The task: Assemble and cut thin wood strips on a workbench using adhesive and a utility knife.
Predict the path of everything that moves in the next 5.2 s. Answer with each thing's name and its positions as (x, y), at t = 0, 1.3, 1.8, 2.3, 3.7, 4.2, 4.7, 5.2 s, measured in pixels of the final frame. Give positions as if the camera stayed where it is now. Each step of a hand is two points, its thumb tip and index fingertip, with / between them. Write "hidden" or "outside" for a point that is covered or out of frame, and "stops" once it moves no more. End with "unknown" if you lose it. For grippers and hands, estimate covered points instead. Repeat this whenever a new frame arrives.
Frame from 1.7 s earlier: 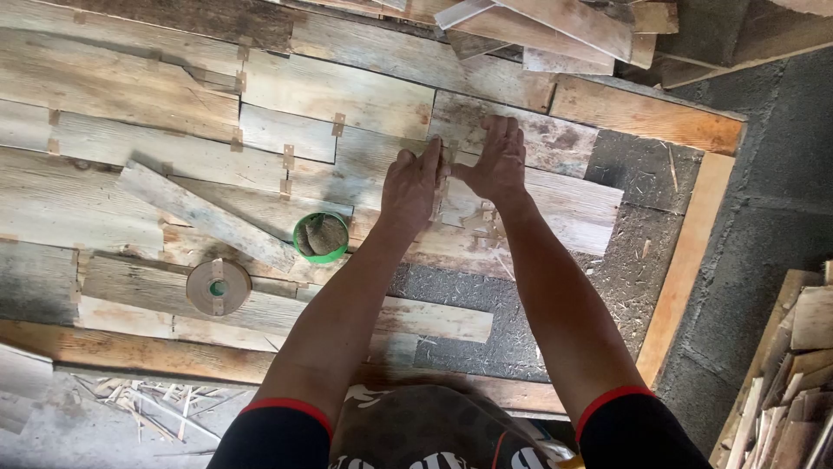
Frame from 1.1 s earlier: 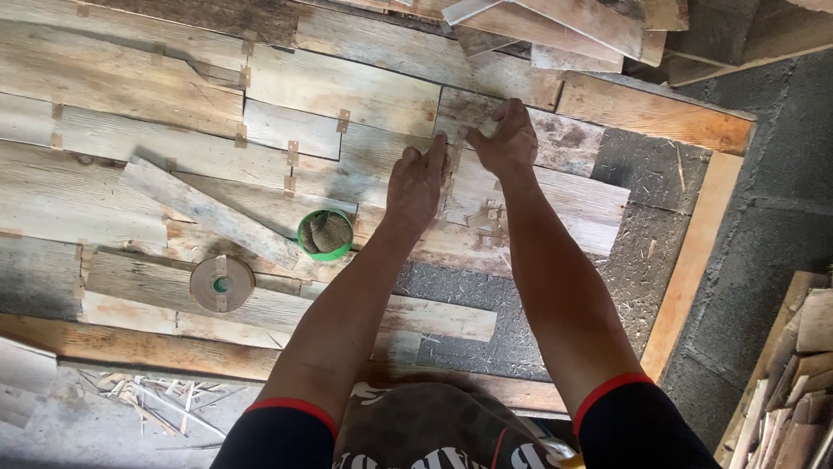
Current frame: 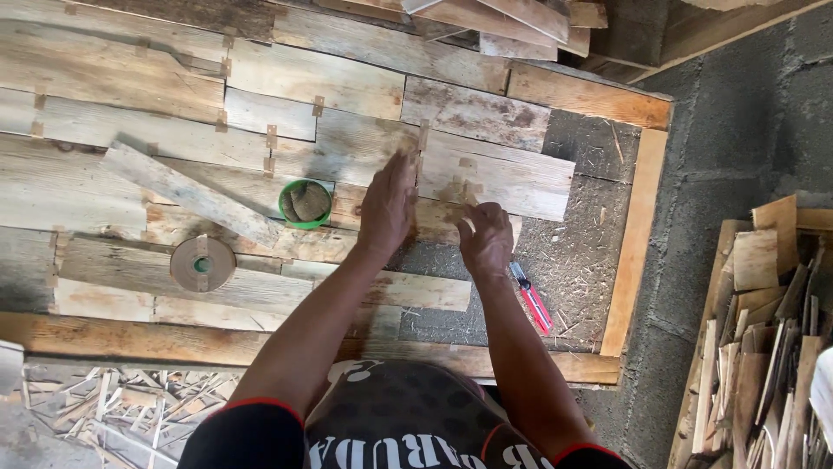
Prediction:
short brown paper tape strip: (467, 205) (357, 247) (332, 219) (330, 199) (325, 191) (320, 192) (304, 191) (304, 188)
left hand: (411, 187)/(401, 150) (346, 245)/(346, 239) (320, 226)/(317, 217) (305, 204)/(296, 179) (292, 186)/(276, 179) (307, 189)/(286, 167) (303, 187)/(275, 169) (289, 188)/(268, 176)
right hand: (457, 224)/(466, 212) (372, 244)/(370, 242) (340, 224)/(340, 220) (346, 197)/(348, 191) (347, 190)/(364, 186) (335, 193)/(348, 185) (339, 231)/(307, 188) (349, 230)/(330, 188)

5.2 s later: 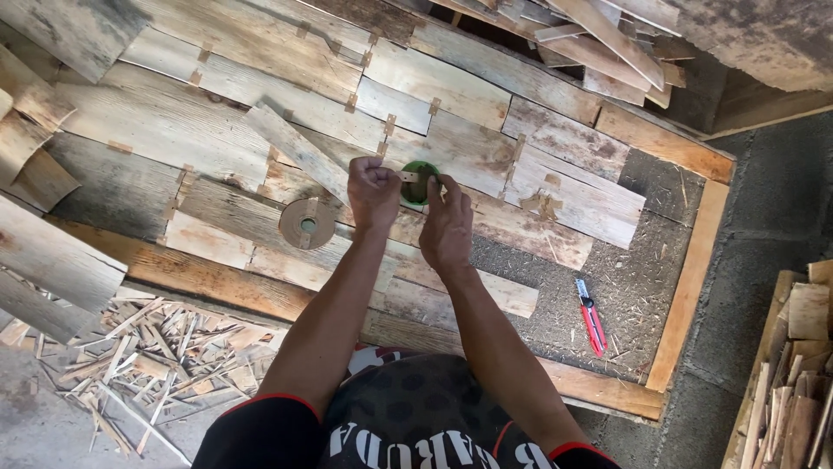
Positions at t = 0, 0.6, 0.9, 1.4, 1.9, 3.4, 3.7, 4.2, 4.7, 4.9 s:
short brown paper tape strip: (409, 176) (415, 187) (422, 187) (463, 186) (525, 139) (497, 104) (494, 109) (496, 103) (503, 104) (503, 104)
left hand: (395, 174)/(378, 160) (401, 180)/(392, 163) (414, 185)/(400, 164) (462, 192)/(449, 172) (492, 192)/(486, 177) (485, 170)/(489, 139) (484, 171)/(486, 141) (487, 170)/(489, 139) (486, 173)/(484, 144) (494, 194)/(492, 162)
right hand: (438, 221)/(433, 179) (429, 186)/(424, 190) (426, 191)/(421, 190) (476, 192)/(471, 196) (535, 141)/(536, 143) (486, 119)/(501, 110) (486, 122)/(506, 117) (490, 106)/(512, 112) (489, 133)/(512, 105) (495, 137)/(509, 111)

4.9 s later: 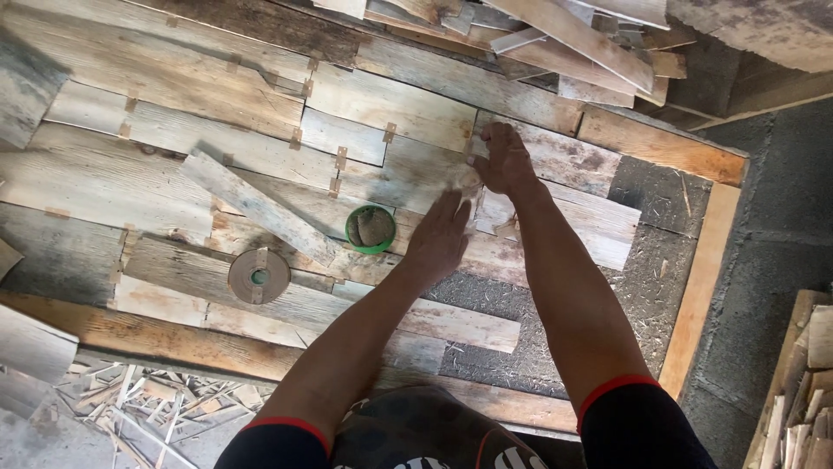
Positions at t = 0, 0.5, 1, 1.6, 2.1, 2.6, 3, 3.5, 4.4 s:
short brown paper tape strip: hidden hidden (509, 241) (517, 248) (420, 269) (386, 246) (379, 229) (386, 223) (394, 235)
left hand: (468, 237)/(464, 202) (363, 361)/(362, 359) (336, 350)/(334, 349) (340, 337)/(341, 332) (416, 267)/(414, 254) (377, 247)/(379, 246) (359, 234)/(359, 212) (386, 218)/(361, 209) (380, 228)/(366, 212)
right hand: (471, 165)/(485, 137) (532, 224)/(538, 209) (499, 252)/(506, 242) (523, 248)/(521, 246) (446, 268)/(438, 263) (398, 246)/(397, 237) (393, 227)/(394, 221) (392, 228)/(408, 219) (402, 231)/(417, 231)

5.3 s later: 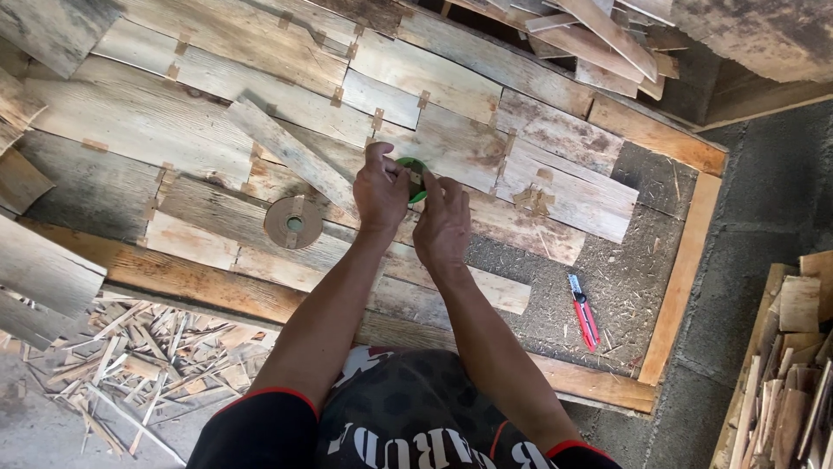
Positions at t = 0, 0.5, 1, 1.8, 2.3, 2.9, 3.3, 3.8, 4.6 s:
short brown paper tape strip: (413, 175) (410, 175) (402, 174) (481, 215) (573, 211) (611, 180) (602, 139) (588, 141) (581, 142)
left hand: (405, 171)/(389, 146) (401, 167)/(388, 149) (399, 171)/(383, 149) (474, 214)/(455, 196) (568, 207)/(547, 187) (590, 171)/(580, 138) (589, 168)/(581, 136) (594, 165)/(582, 139) (591, 164)/(587, 134)
right hand: (431, 203)/(434, 174) (422, 217)/(425, 172) (426, 218)/(415, 170) (489, 216)/(485, 218) (585, 214)/(579, 214) (619, 182)/(619, 182) (608, 141)/(608, 138) (592, 134)/(596, 134) (587, 138)/(596, 135)

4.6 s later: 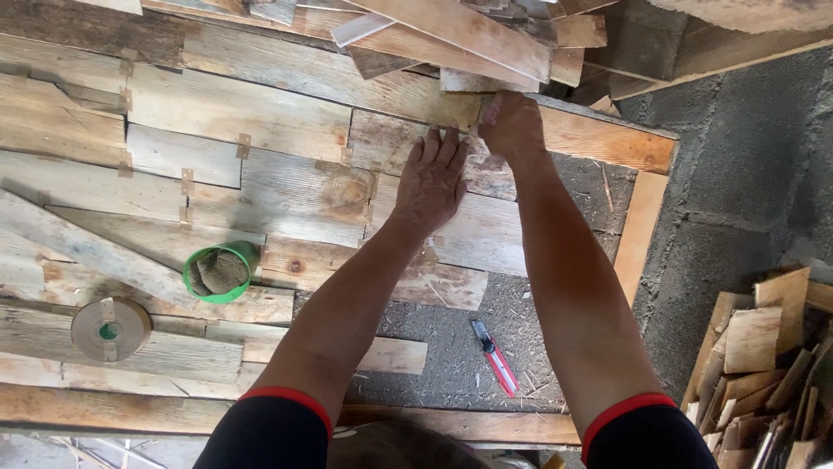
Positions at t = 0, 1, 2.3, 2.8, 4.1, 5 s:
left hand: (469, 179)/(464, 137) (481, 180)/(473, 123) (471, 188)/(470, 144) (474, 188)/(467, 143) (440, 270)/(439, 256) (292, 420)/(280, 427)
right hand: (480, 127)/(492, 121) (474, 122)/(493, 124) (469, 125)/(495, 119) (468, 137)/(491, 120) (512, 380)/(518, 372) (486, 369)/(497, 346)

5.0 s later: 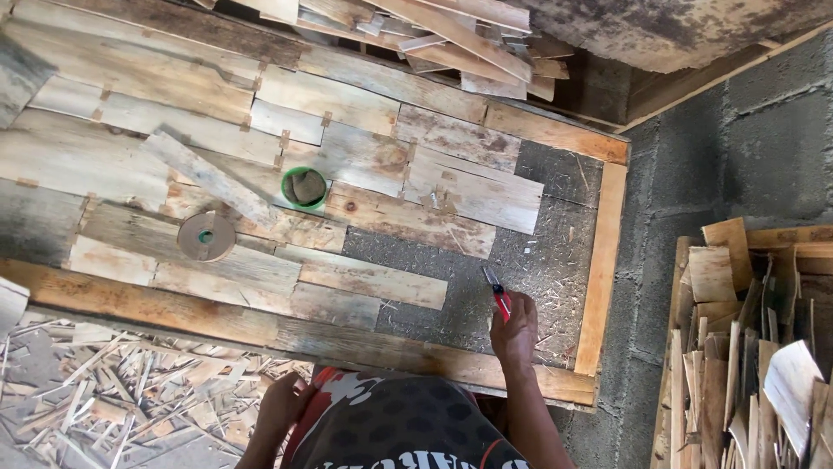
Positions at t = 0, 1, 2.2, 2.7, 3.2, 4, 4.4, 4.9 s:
short brown paper tape strip: hidden (428, 202) (306, 228) (291, 210) (304, 186) (307, 191) (310, 184) (308, 182)
left hand: (316, 385)/(303, 394) (269, 365)/(271, 369) (303, 224)/(305, 223) (288, 207)/(285, 212) (271, 191)/(268, 179) (297, 181)/(281, 182) (300, 177)/(279, 180) (291, 176)/(268, 172)
right hand: (501, 311)/(508, 289) (420, 231)/(422, 209) (313, 225)/(316, 223) (299, 210)/(301, 208) (310, 187)/(313, 183) (319, 191)/(329, 185) (309, 178)/(325, 177) (317, 186)/(332, 183)

